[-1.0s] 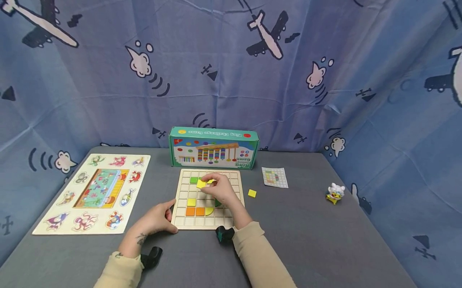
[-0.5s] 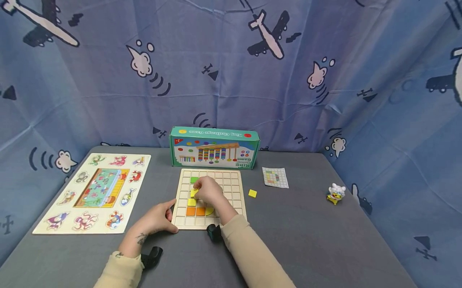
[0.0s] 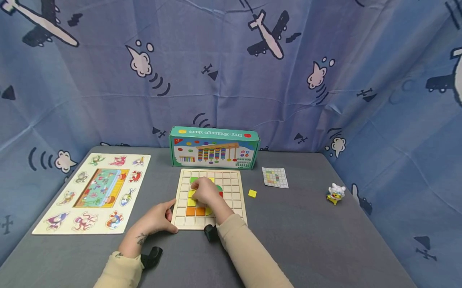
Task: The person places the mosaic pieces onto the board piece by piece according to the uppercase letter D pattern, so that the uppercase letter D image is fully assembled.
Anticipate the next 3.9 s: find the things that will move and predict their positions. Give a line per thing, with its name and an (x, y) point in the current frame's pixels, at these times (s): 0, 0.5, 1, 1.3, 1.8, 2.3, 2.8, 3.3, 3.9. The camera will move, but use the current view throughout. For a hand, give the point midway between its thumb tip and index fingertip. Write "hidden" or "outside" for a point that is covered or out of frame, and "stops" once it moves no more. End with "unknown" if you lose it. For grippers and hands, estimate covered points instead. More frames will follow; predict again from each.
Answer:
yellow square mosaic tile: (253, 193) (253, 193) (253, 193) (253, 193) (252, 193) (249, 184) (218, 176) (194, 180) (194, 187)
right hand: (199, 193) (214, 175) (254, 177) (263, 184) (263, 194) (257, 187) (227, 176) (203, 180) (203, 186)

